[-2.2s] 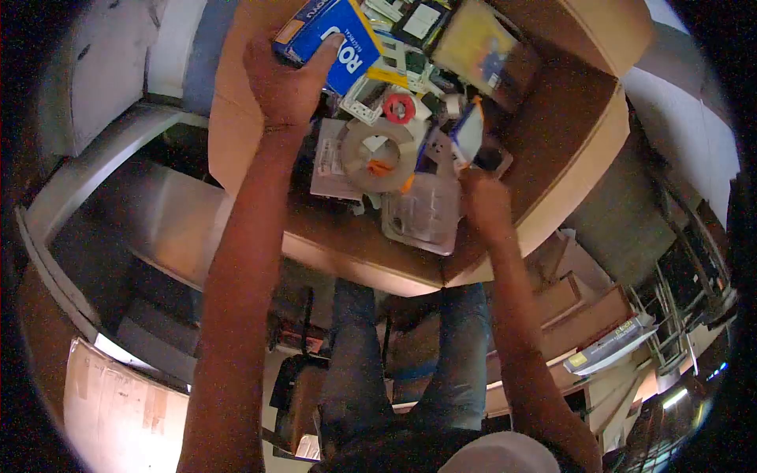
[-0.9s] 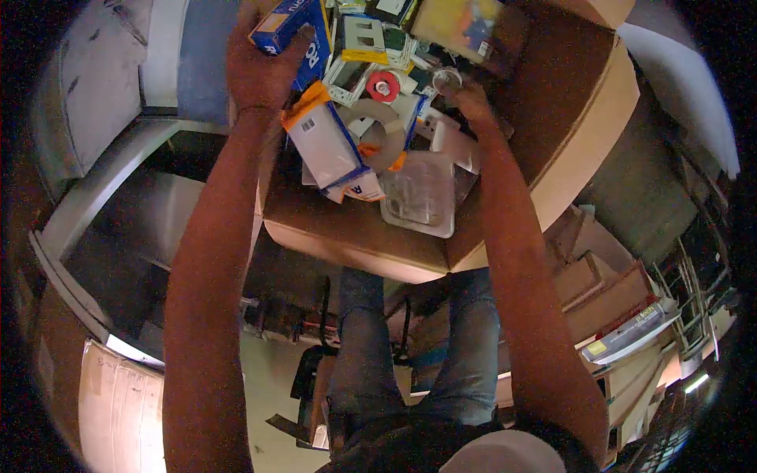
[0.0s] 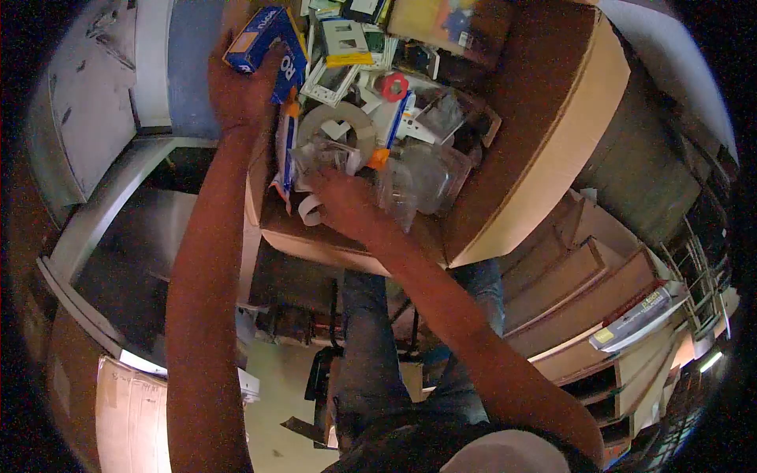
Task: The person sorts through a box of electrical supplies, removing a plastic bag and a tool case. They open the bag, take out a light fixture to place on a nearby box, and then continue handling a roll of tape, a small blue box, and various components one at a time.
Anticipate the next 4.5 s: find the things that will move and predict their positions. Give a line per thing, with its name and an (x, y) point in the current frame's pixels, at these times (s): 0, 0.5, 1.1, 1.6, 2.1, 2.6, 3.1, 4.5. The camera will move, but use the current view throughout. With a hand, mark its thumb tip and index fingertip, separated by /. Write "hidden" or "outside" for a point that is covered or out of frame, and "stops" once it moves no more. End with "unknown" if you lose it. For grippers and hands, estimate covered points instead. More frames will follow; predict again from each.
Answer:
small tape roll: (312, 210) (412, 130) (421, 130) (420, 130) (351, 88) (329, 37) (363, 58) (324, 90)
clear bag with white fitting: (325, 160) (379, 129) (379, 115) (377, 109) (336, 104) (335, 68) (357, 37) (357, 37)
yellow tool case with translucent lid: (447, 21) (447, 21) (447, 21) (447, 21) (447, 21) (447, 21) (447, 21) (464, 67)
right hand: (323, 201)/(315, 177) (400, 139)/(397, 120) (410, 130)/(413, 119) (412, 126)/(414, 113) (352, 93)/(349, 63) (323, 40)/(319, 11) (345, 74)/(355, 53) (468, 66)/(487, 55)

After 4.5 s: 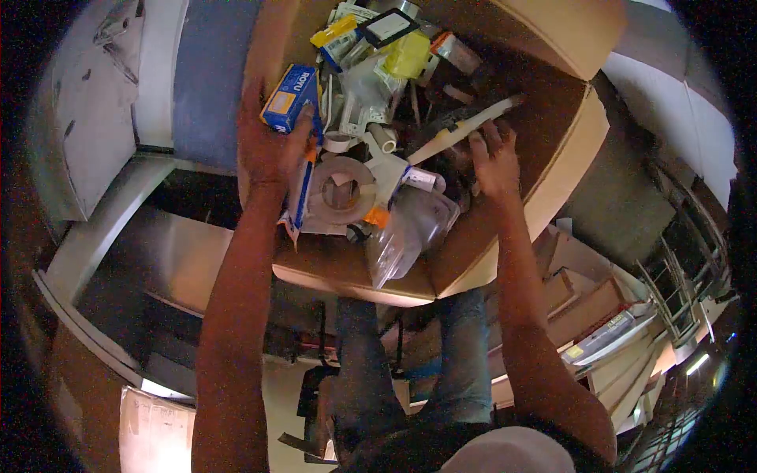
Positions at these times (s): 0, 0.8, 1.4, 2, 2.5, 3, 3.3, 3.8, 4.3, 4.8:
yellow tool case with translucent lid: (464, 130) (443, 112) (441, 112) (436, 100) (443, 140) (346, 303) (326, 254) (341, 226) stops
white tape roll: (458, 93) (458, 93) (458, 93) (458, 93) (458, 93) (458, 93) (458, 93) (458, 93) (445, 98) (354, 53)
right hand: (469, 134)/(484, 120) (484, 118)/(486, 116) (482, 121)/(489, 114) (443, 76)/(433, 47) (491, 145)/(478, 110) (392, 331)/(403, 290) (345, 276)/(373, 251) (437, 135)/(449, 132) (439, 129)/(437, 118) (363, 69)/(361, 55)

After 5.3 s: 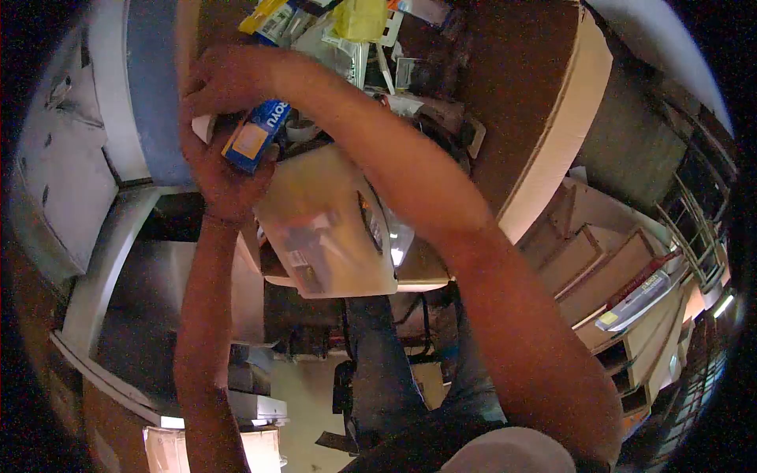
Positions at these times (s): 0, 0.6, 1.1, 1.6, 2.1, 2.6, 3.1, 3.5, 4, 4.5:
blue Royu box: (257, 134) (272, 121) stops
white tape roll: (206, 125) (240, 103) stops
white fixture in plastic bag: (416, 76) (416, 76) (424, 77) (441, 90) (435, 127) (291, 12) (277, 10) (276, 12) (280, 19) (280, 19)
left hand: (274, 147)/(248, 105) (272, 138)/(256, 94) (276, 136)/(266, 95) (278, 133)/(258, 95) (281, 133)/(257, 93) (274, 137)/(257, 98) (274, 141)/(254, 101) (277, 140)/(255, 99) (279, 142)/(256, 96) (278, 139)/(259, 94)
right hand: (200, 97)/(199, 88) (423, 56)/(430, 43) (427, 84)/(438, 71) (451, 126)/(462, 105) (459, 168)/(463, 146) (344, 32)/(354, 17) outside outside outside (316, 3)/outside

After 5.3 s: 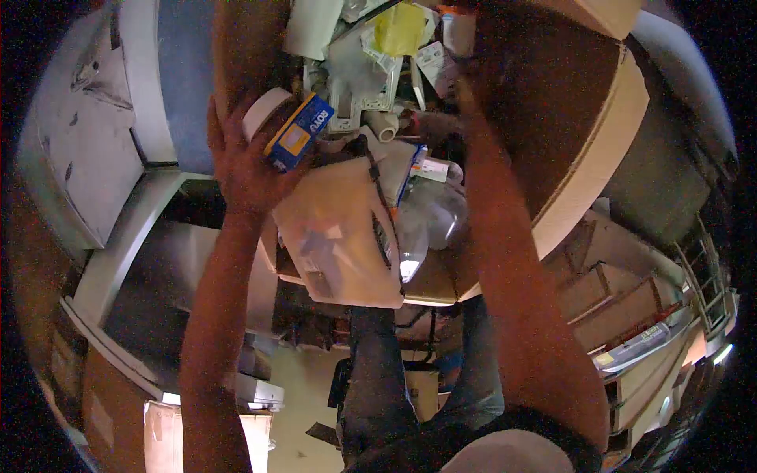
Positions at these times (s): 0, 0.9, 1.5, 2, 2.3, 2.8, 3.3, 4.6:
yellow blister pack with black part: hidden hidden hidden hidden hidden (473, 30) (464, 77) (429, 122)
right hand: (444, 56)/(462, 44) (466, 32)/(483, 22) (435, 17)/(450, 3) (443, 24)/(458, 11) (449, 0)/outside outside (482, 93)/(482, 83) (425, 91)/(438, 87)

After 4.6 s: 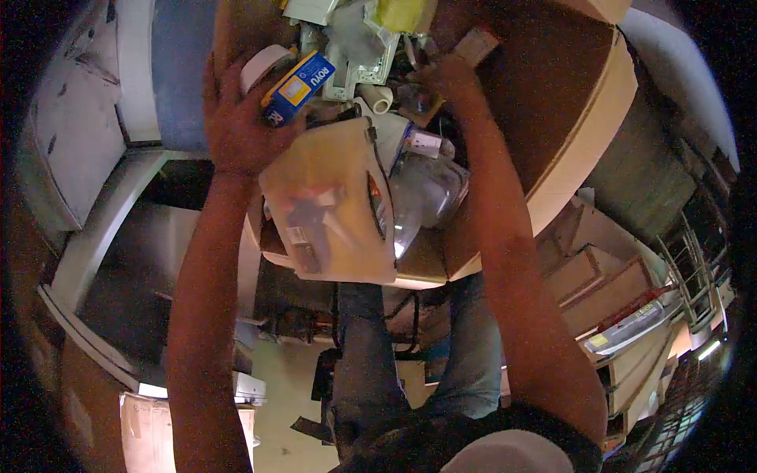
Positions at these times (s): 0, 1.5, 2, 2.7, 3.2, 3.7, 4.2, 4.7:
yellow blister pack with black part: (422, 99) (410, 131) (382, 100) (449, 77) (456, 114) (441, 251) (436, 270) (462, 95)
blue and orange Royu packet: hidden hidden hidden (474, 50) (482, 34) (425, 148) stops
switch frame with yellow band: hidden (365, 68) (336, 42) stops
right hand: (420, 68)/(433, 66) (399, 84)/(395, 84) (355, 49)/(367, 49) (447, 62)/(456, 60) (477, 68)/(483, 67) (441, 227)/(445, 222) (435, 232)/(437, 230) (485, 90)/(490, 88)

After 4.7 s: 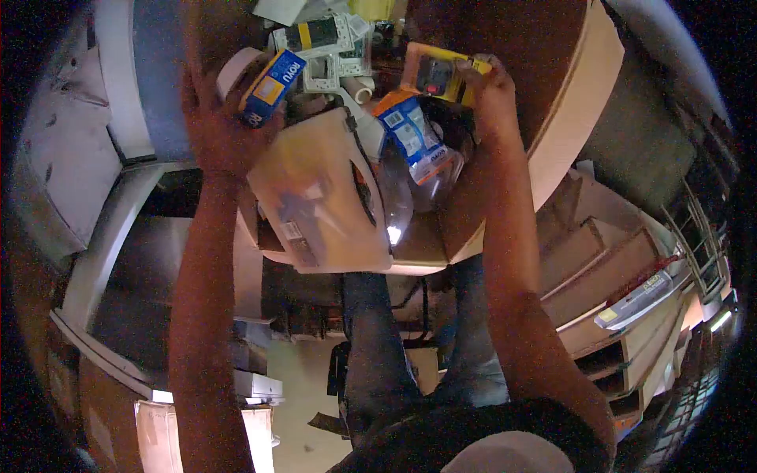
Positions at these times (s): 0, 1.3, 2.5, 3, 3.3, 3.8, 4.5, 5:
yellow blister pack with black part: (440, 74) (392, 63) stops
blue and orange Royu packet: (413, 136) (413, 136) (413, 136) (413, 136) (406, 109) (401, 23) (388, 31) (388, 31)
white switch plate: hidden hidden hidden hidden hidden hidden (408, 2) (437, 35)
right hand: (463, 68)/(469, 65) (415, 41)/(424, 31) (422, 34)/(435, 19) (384, 45)/(396, 22) (391, 45)/(396, 30) (392, 10)/outside (396, 3)/outside (427, 32)/(443, 14)

